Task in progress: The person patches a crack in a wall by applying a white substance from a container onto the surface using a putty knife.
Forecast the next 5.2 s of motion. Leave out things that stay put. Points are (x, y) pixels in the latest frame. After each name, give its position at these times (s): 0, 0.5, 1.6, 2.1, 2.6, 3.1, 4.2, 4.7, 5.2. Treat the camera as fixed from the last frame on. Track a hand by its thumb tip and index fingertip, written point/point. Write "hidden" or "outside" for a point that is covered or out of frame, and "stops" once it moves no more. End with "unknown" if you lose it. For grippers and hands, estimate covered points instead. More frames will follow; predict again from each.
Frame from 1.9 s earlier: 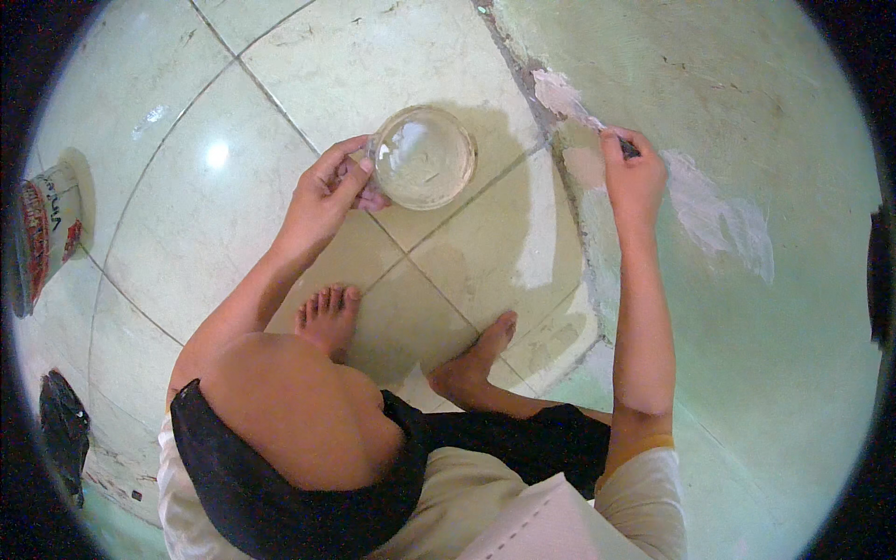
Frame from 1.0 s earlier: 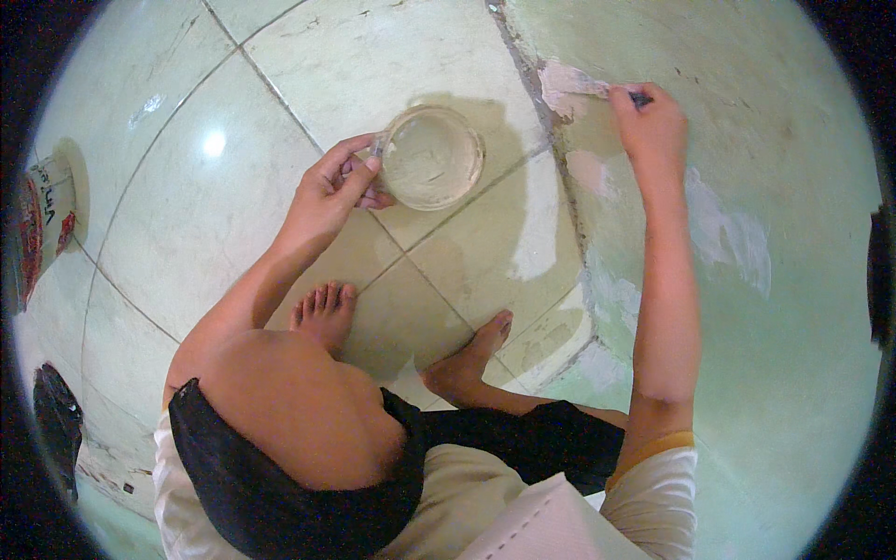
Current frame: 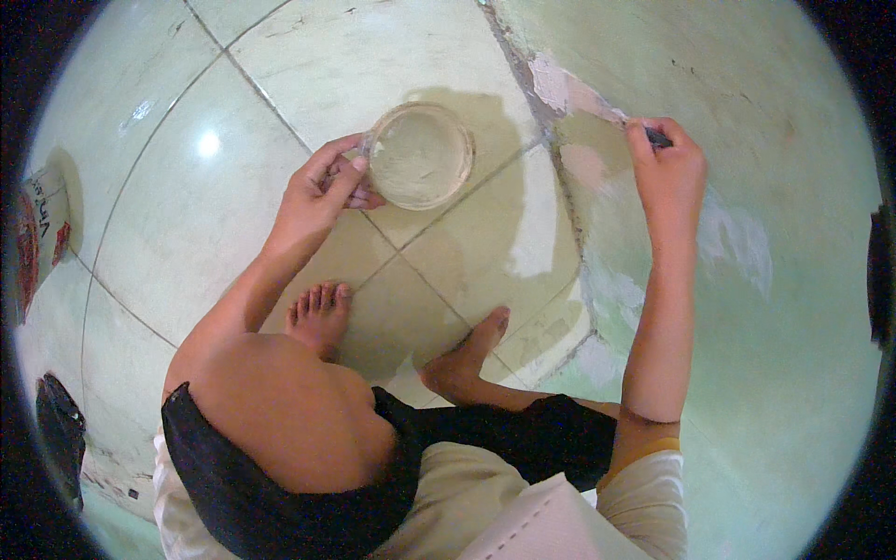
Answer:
putty knife with black handle: (613, 115) (607, 127) (487, 171) (473, 159) (484, 168) (496, 174) (477, 165) (472, 172) (493, 182)
right hand: (632, 122)/(643, 127) (629, 139)/(638, 141) (520, 179)/(524, 182) (499, 159)/(498, 170) (515, 167)/(508, 173) (551, 179)/(538, 183) (528, 170)/(515, 179) (511, 189)/(506, 200) (529, 203)/(518, 214)

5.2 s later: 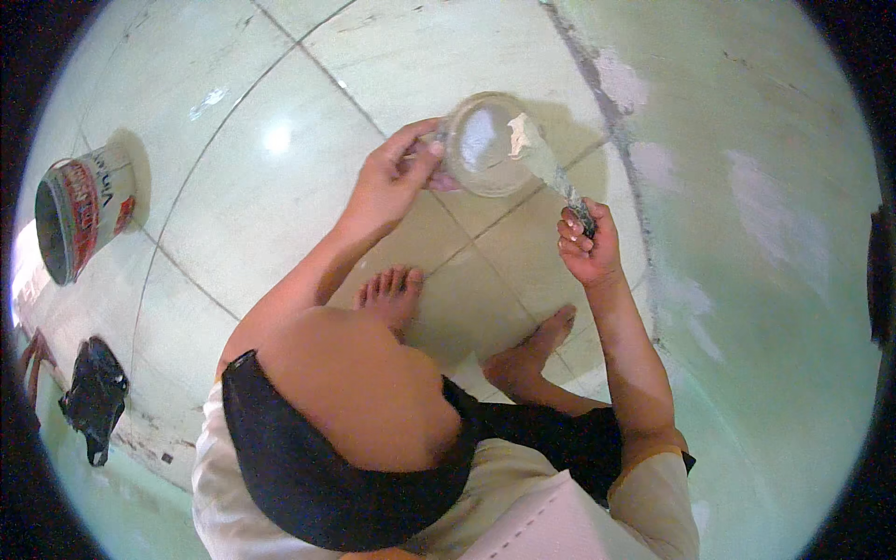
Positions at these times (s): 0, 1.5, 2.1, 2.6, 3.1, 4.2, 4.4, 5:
putty knife with black handle: (554, 178) (630, 122) (630, 138) (651, 150) (675, 153) (657, 126) (640, 100) (647, 83)
right hand: (589, 200)/(579, 210) (655, 146)/(646, 143) (650, 162)/(639, 155) (678, 178)/(670, 175) (706, 176)/(706, 177) (693, 151)/(699, 160) (666, 119)/(670, 121) (679, 105)/(681, 105)

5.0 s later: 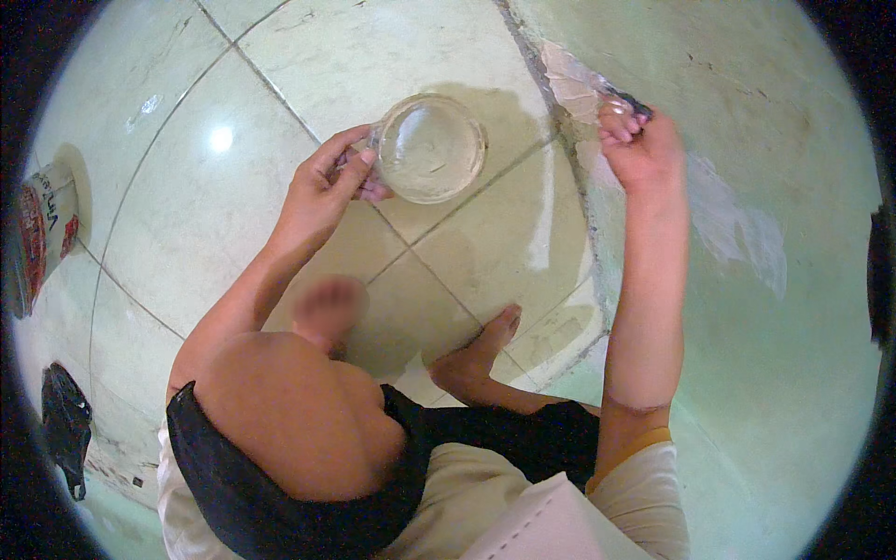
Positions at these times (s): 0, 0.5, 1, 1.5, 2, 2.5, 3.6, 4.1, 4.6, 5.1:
putty knife with black handle: (599, 84) (584, 108) (589, 103) (621, 112) (650, 127) (617, 112) (595, 138) (658, 159) (660, 127) (591, 96)
right hand: (632, 107)/(634, 107) (611, 125)/(613, 129) (622, 117)/(629, 126) (653, 133)/(659, 141) (690, 155)/(697, 169) (653, 134)/(645, 129) (630, 159)/(610, 148) (689, 188)/(690, 193) (697, 160)/(702, 176) (618, 114)/(617, 113)

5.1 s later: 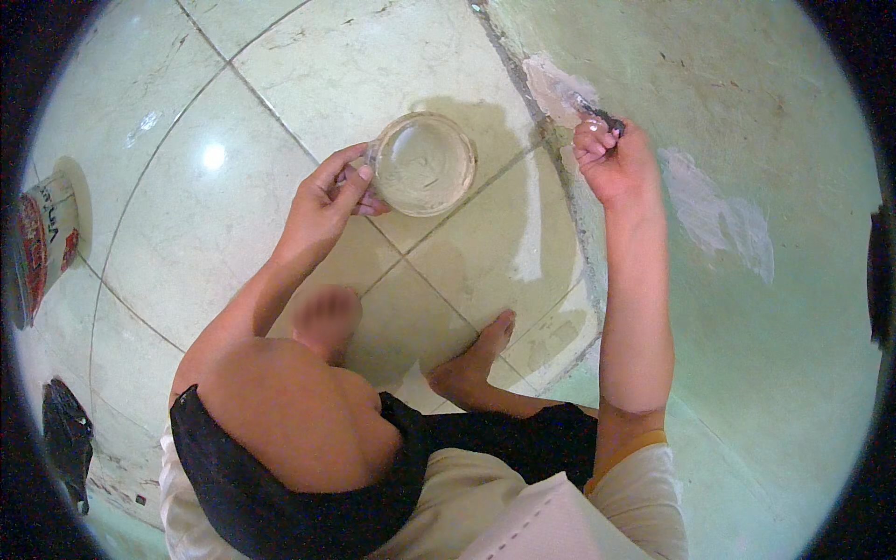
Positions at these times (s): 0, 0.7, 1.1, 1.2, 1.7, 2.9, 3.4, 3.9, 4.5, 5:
putty knife with black handle: (577, 102) (630, 99) (629, 95) (654, 110) (683, 128) (576, 121) (663, 156) (607, 118) (577, 132) (594, 144)
right hand: (604, 118)/(603, 117) (670, 132)/(653, 112) (669, 132)/(655, 116) (690, 151)/(671, 125) (720, 175)/(710, 164) (602, 135)/(593, 118) (702, 191)/(684, 157) (645, 136)/(635, 117) (607, 148)/(595, 133) (627, 161)/(613, 142)

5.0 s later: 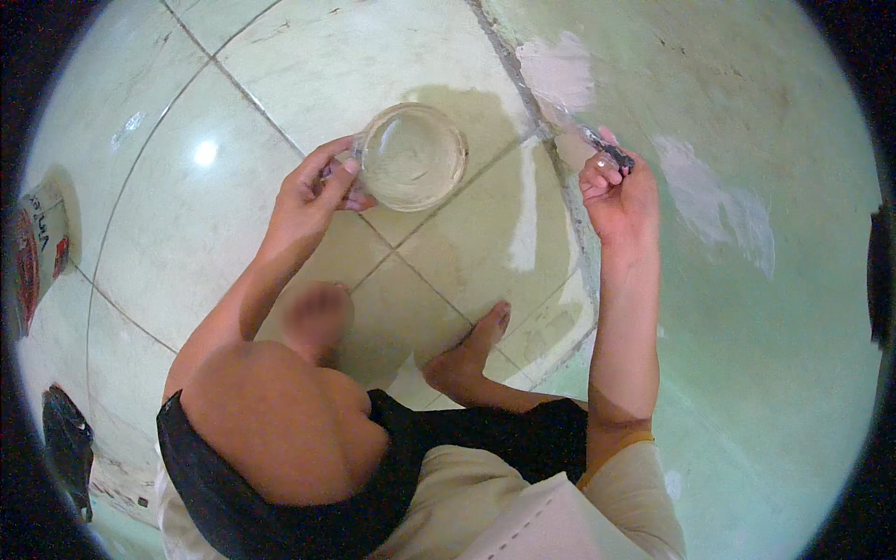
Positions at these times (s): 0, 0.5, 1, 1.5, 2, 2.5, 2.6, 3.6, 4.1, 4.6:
putty knife with black handle: (587, 134) (598, 139) (666, 161) (671, 132) (611, 93) (563, 81) (581, 80) (539, 77) (550, 101) (552, 118)
right hand: (621, 151)/(606, 132) (636, 157)/(619, 134) (709, 187)/(689, 160) (712, 166)/(696, 137) (658, 112)/(639, 92) (594, 89)/(581, 75) (615, 87)/(597, 70) (563, 118)/(563, 94) (568, 142)/(573, 122) (565, 161)/(572, 133)

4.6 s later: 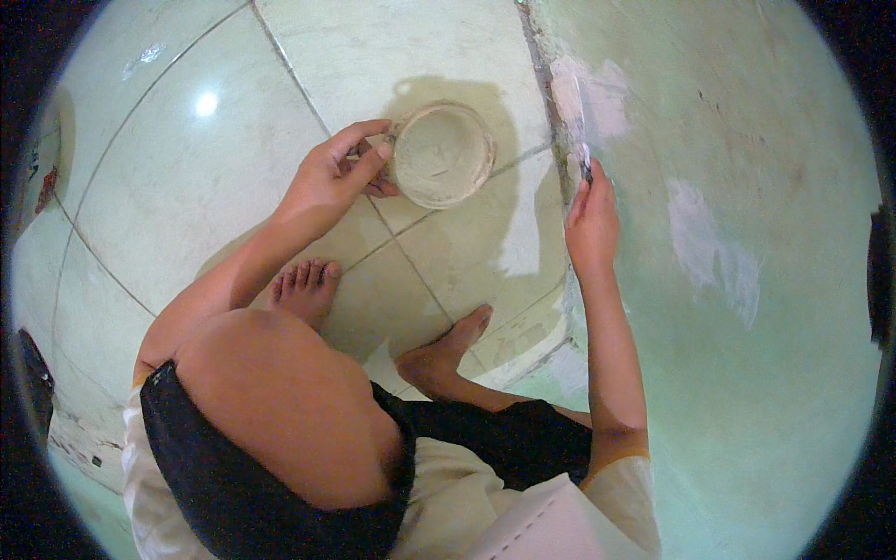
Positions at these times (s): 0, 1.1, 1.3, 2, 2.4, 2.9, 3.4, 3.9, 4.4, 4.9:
putty knife with black handle: (581, 140) (602, 181) (601, 152) (624, 165) (605, 152) (664, 207) (641, 173) (620, 167) (624, 173) (614, 209)
right hand: (584, 184)/(596, 159) (609, 226)/(617, 205) (612, 202)/(619, 182) (636, 217)/(643, 197) (623, 205)/(630, 181) (667, 257)/(674, 235) (655, 226)/(661, 206) (636, 215)/(640, 195) (638, 225)/(643, 205) (625, 260)/(634, 238)

